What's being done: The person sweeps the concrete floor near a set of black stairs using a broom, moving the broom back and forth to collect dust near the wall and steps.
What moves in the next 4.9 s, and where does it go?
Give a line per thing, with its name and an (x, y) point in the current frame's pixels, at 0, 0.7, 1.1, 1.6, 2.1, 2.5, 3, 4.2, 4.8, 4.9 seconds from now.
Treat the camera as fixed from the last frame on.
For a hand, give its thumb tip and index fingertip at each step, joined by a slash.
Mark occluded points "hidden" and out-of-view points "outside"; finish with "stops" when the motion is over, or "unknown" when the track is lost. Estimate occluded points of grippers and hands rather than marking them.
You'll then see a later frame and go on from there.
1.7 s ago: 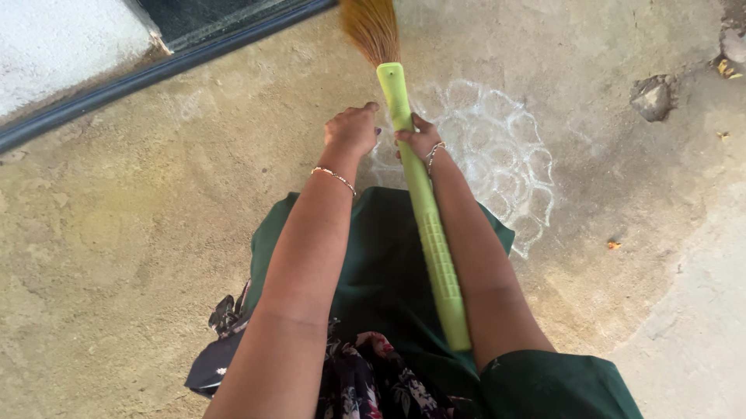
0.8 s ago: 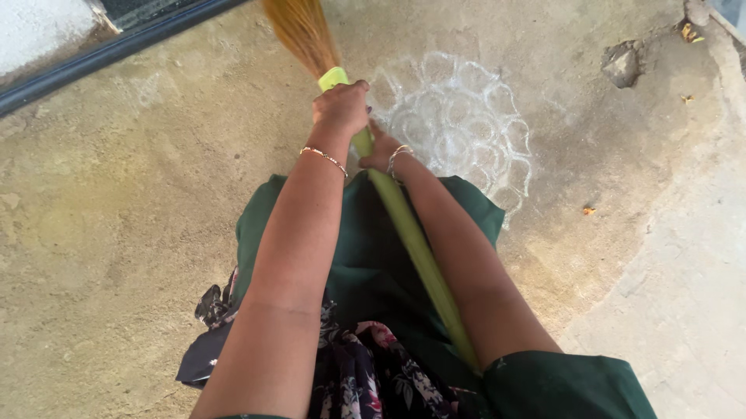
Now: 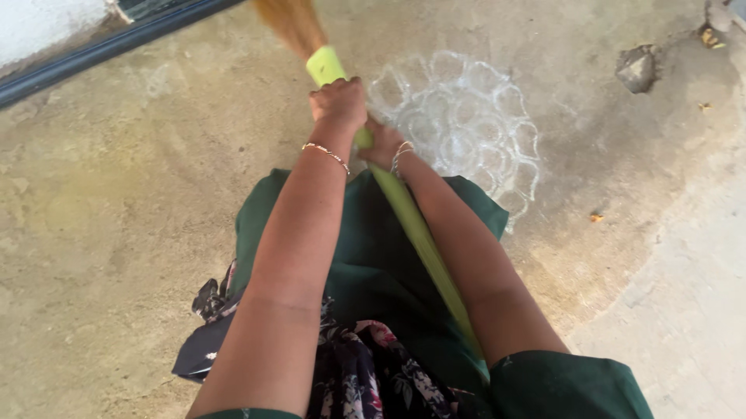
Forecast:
grass broom with green handle: (367, 145) (393, 135) (359, 145) (365, 132) (312, 153) (309, 96) (283, 115) (270, 124) (309, 92) (278, 108)
left hand: (355, 112)/(353, 92) (342, 112)/(344, 106) (333, 113)/(333, 102) (303, 115)/(306, 106) (275, 125)/(266, 116) (274, 69)/(269, 72) (266, 80)/(247, 87) (244, 74)/(224, 81) (247, 69)/(233, 71) (242, 65)/(220, 75)
right hand: (360, 154)/(367, 109) (378, 134)/(395, 93) (350, 148)/(355, 112) (351, 128)/(360, 92) (297, 141)/(300, 124) (289, 100)/(285, 73) (254, 121)/(254, 89) (265, 135)/(249, 77) (297, 107)/(296, 50) (270, 125)/(260, 67)

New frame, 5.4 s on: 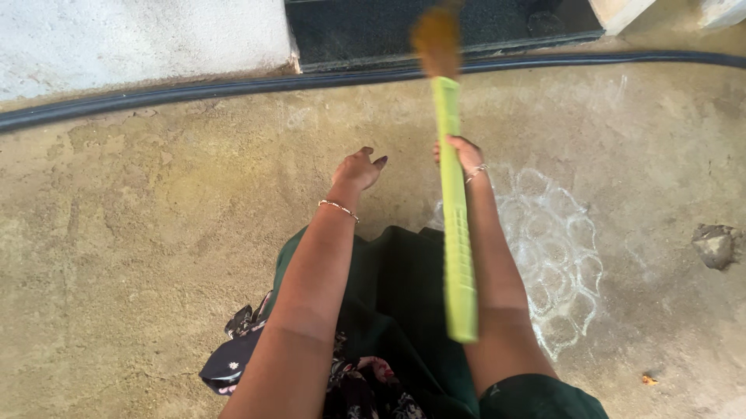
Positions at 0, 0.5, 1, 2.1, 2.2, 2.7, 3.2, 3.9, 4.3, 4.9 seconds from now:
grass broom with green handle: (451, 157) (448, 140) (403, 141) (482, 132) (480, 135) (512, 95) (481, 98) (548, 86) (557, 56) (360, 64)
left hand: (386, 159)/(369, 149) (386, 162)/(372, 151) (387, 163)/(373, 151) (400, 164)/(386, 151) (402, 166)/(389, 151) (403, 169)/(390, 155) (406, 174)/(392, 158) (406, 185)/(395, 168) (408, 171)/(397, 158) (375, 119)/(369, 116)
right hand: (446, 135)/(439, 139) (442, 128)/(454, 122) (399, 154)/(398, 142) (462, 145)/(460, 146) (462, 143)/(460, 144) (491, 133)/(485, 130) (439, 146)/(443, 144) (504, 127)/(504, 127) (492, 143)/(501, 132) (414, 163)/(404, 147)

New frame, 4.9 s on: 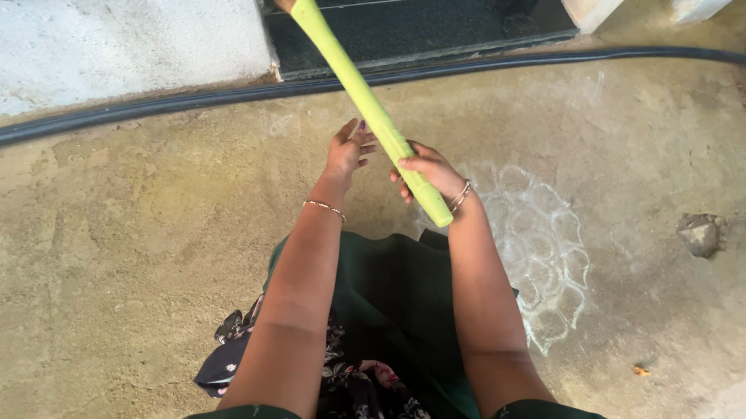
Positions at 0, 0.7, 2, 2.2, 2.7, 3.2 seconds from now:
grass broom with green handle: (344, 70) (368, 139) (371, 191) (399, 190) (434, 183) (380, 191)
left hand: (362, 124)/(356, 121) (390, 187)/(389, 179) (365, 180)/(361, 158) (381, 182)/(375, 162) (386, 168)/(379, 152) (371, 167)/(359, 155)
right hand: (400, 164)/(391, 149) (402, 135)/(401, 130) (363, 200)/(369, 163) (391, 197)/(396, 165) (423, 189)/(439, 153) (377, 204)/(381, 157)

